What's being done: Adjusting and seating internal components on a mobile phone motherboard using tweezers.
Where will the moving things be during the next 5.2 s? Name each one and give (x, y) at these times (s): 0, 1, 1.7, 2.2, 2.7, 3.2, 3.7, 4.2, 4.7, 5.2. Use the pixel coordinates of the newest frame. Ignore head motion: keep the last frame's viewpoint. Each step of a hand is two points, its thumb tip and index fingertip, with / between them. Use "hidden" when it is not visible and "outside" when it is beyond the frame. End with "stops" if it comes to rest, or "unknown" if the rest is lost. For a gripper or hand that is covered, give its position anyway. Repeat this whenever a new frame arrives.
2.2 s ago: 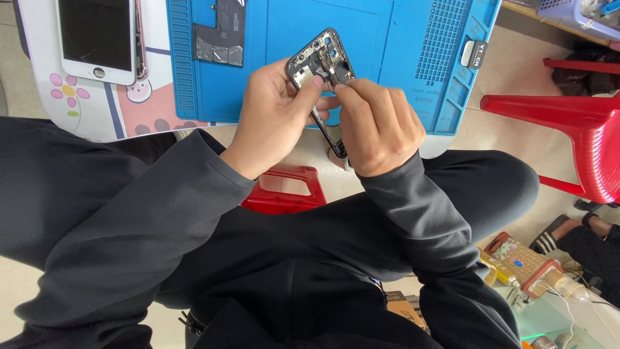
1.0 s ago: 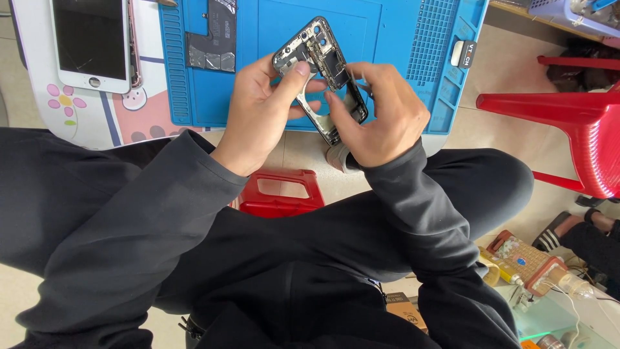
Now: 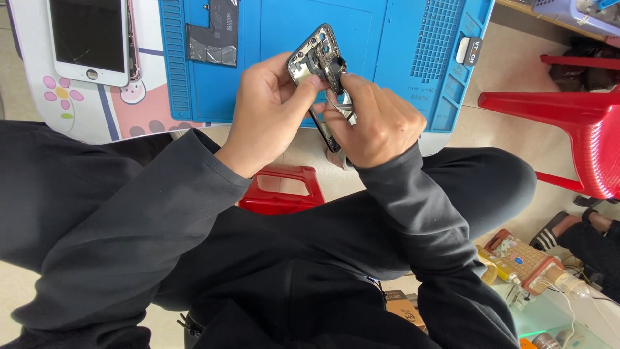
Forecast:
opened phone chassis with motherboard: (324, 83) (330, 94) (328, 99) (329, 103) (335, 109) (336, 106) (335, 108) (332, 111) (339, 105) (324, 94)
curved metal tweezers: (347, 110) (359, 143) (363, 155) (407, 125) (421, 96) (393, 110) (393, 111) (392, 111) (400, 110) (395, 104)
left hand: (317, 76)/(330, 70) (355, 161)/(350, 50) (342, 173)/(347, 58) (335, 160)/(349, 52) (353, 167)/(363, 62) (349, 155)/(368, 68) (350, 155)/(367, 70) (345, 155)/(368, 87) (348, 142)/(371, 82) (332, 88)/(363, 80)
right hand: (320, 96)/(345, 80) (329, 110)/(344, 97) (329, 120)/(343, 108) (374, 121)/(402, 101) (413, 81)/(421, 42) (377, 100)/(389, 96) (375, 98)/(383, 97) (373, 99)/(381, 97) (387, 95)/(401, 94) (384, 97)/(399, 95)

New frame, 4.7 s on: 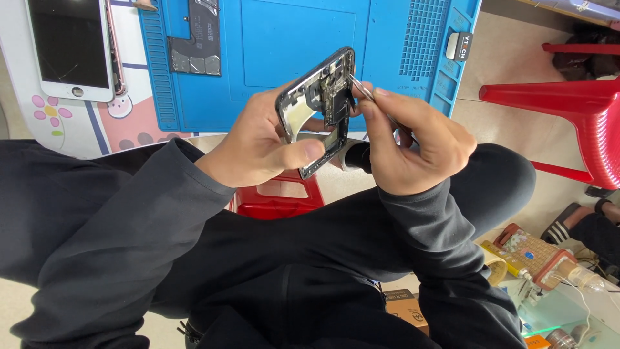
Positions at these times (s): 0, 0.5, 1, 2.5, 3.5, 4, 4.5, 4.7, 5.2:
opened phone chassis with motherboard: (316, 109) (301, 98) (300, 102) (302, 102) (283, 87) (282, 76) (309, 107) stops
curved metal tweezers: (382, 110) (375, 104) (387, 110) (410, 86) (405, 94) (417, 72) (388, 79) stops
left hand: (325, 146)/(349, 83) (306, 92)/(341, 82) (307, 90)/(338, 81) (319, 84)/(327, 75) (309, 86)/(322, 83) (303, 75)/(300, 37) (327, 110)/(343, 88) stops
right hand: (368, 95)/(380, 94) (365, 98)/(379, 95) (370, 100)/(376, 92) (402, 89)/(411, 72) (363, 98)/(357, 87) (403, 80)/(390, 66) (365, 78)/(360, 96) (368, 82)/(360, 98) (365, 82)/(356, 101)

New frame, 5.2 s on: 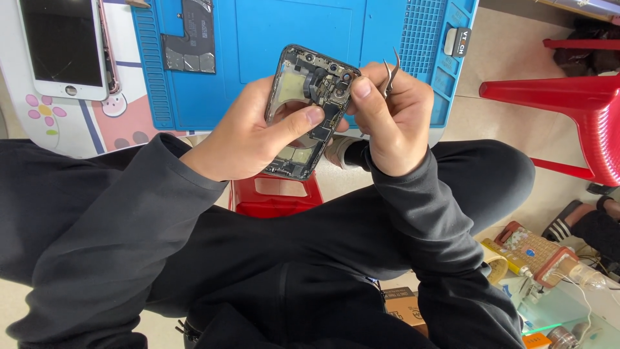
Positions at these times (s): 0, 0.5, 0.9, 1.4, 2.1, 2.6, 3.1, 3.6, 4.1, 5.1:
opened phone chassis with motherboard: (304, 111) (307, 124) (305, 128) (306, 137) (309, 101) (309, 104) (309, 95) (311, 101) (311, 98) (285, 84)
curved metal tweezers: (388, 81) (395, 100) (395, 108) (396, 116) (381, 96) (372, 96) (368, 95) (359, 90) (360, 91) (350, 101)
left hand: (324, 112)/(342, 91) (325, 124)/(348, 113) (321, 121)/(349, 116) (317, 127)/(344, 122) (320, 111)/(333, 94) (306, 124)/(317, 91) (309, 124)/(319, 96) (304, 132)/(306, 94) (308, 118)/(308, 103) (284, 71)/(308, 60)
right hand: (361, 82)/(353, 101) (361, 97)/(361, 114) (355, 107)/(354, 120) (351, 118)/(353, 124) (343, 85)/(343, 80) (332, 90)/(334, 75) (332, 89)/(334, 74) (319, 96)/(326, 72) (323, 97)/(329, 75) (302, 102)/(323, 71)

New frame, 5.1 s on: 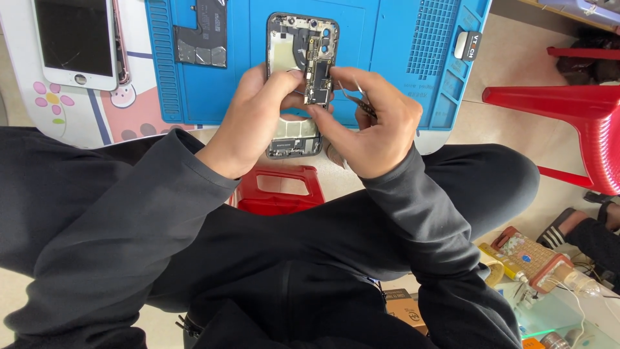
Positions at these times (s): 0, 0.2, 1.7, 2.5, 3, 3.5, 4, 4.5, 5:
opened phone chassis with motherboard: (298, 84) (305, 78) (251, 47) (271, 59) (278, 55) (286, 64) (286, 66) (286, 64) (293, 68)
curved metal tweezers: (362, 103) (373, 103) (311, 63) (325, 78) (377, 51) (380, 82) (378, 80) (380, 79) (386, 75)
tiny phone component: hidden hidden hidden hidden (336, 49) (335, 81) (338, 78) (338, 70) (342, 67)
left hand: (298, 71)/(322, 60) (316, 81)/(321, 65) (264, 38)/(265, 20) (282, 44)/(288, 14) (293, 57)/(287, 18) (297, 59)/(300, 30) (297, 62)/(299, 31) (300, 63)/(295, 28) (306, 69)/(300, 36)
right hand: (314, 103)/(336, 72) (317, 98)/(348, 64) (305, 59)/(303, 58) (312, 65)/(315, 67) (338, 47)/(343, 47) (331, 89)/(343, 82) (331, 82)/(341, 77) (340, 75)/(343, 69) (346, 70)/(352, 63)

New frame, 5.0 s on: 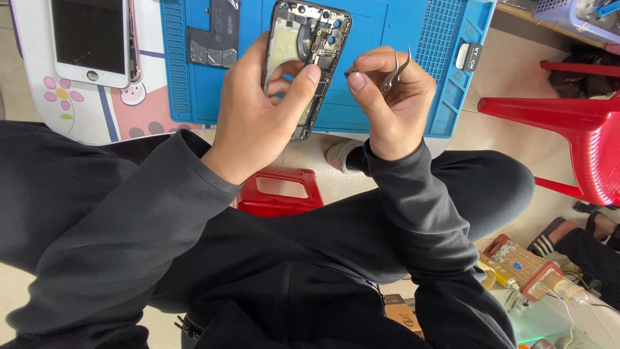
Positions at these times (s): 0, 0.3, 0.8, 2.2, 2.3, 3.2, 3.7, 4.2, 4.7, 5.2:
opened phone chassis with motherboard: (303, 70) (316, 66) (310, 75) (310, 96) (310, 96) (307, 77) (304, 72) (301, 74) stops
curved metal tweezers: (391, 80) (393, 77) (393, 82) (370, 96) (370, 96) (399, 75) (393, 77) (385, 79) stops
tiny phone component: (350, 71) (352, 70) (351, 76) hidden hidden (358, 69) (351, 70) (350, 69) (343, 76) (336, 81)
left hand: (316, 71)/(310, 39) (326, 81)/(311, 73) (325, 81)/(324, 50) (323, 104)/(314, 88) (323, 102)/(315, 87) (320, 75)/(319, 43) (315, 75)/(320, 42) (312, 79)/(314, 48) (310, 82)/(316, 41) (313, 86)/(315, 38)
right hand: (353, 74)/(359, 67) (353, 74)/(361, 70) (354, 76)/(359, 75) (348, 91)/(348, 84) (350, 90)/(348, 84) (361, 73)/(364, 65) (358, 72)/(359, 68) (354, 68)/(352, 57) (347, 75)/(349, 73) (341, 81)/(354, 65)

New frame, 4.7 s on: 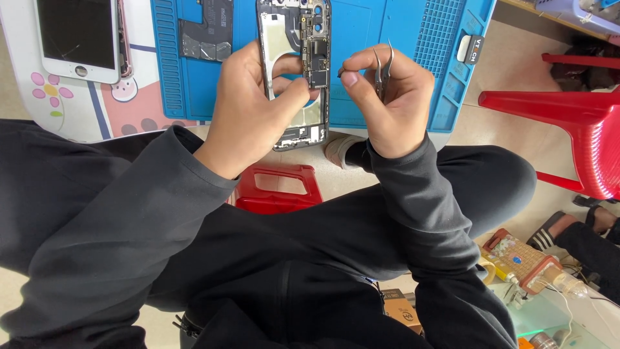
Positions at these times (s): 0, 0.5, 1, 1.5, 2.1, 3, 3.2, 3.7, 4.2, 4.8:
opened phone chassis with motherboard: (295, 72) (297, 71) (303, 72) (304, 75) (308, 83) (311, 88) (311, 93) (313, 94) (307, 92) (304, 93)
left hand: (308, 77)/(314, 35) (310, 82)/(312, 32) (313, 87)/(321, 43) (315, 92)/(318, 46) (316, 81)/(313, 53) (320, 94)/(313, 75) (321, 97)/(315, 80) (324, 97)/(315, 84) (330, 100)/(306, 71) (324, 88)/(307, 78)
right hand: (346, 70)/(348, 68) (339, 76)/(353, 60) (337, 74)/(353, 60) (338, 71)/(353, 66) (362, 66)/(356, 63) (344, 67)/(367, 79) (342, 68)/(366, 80) (343, 68)/(367, 74) (335, 73)/(361, 68) (336, 83)/(339, 84)

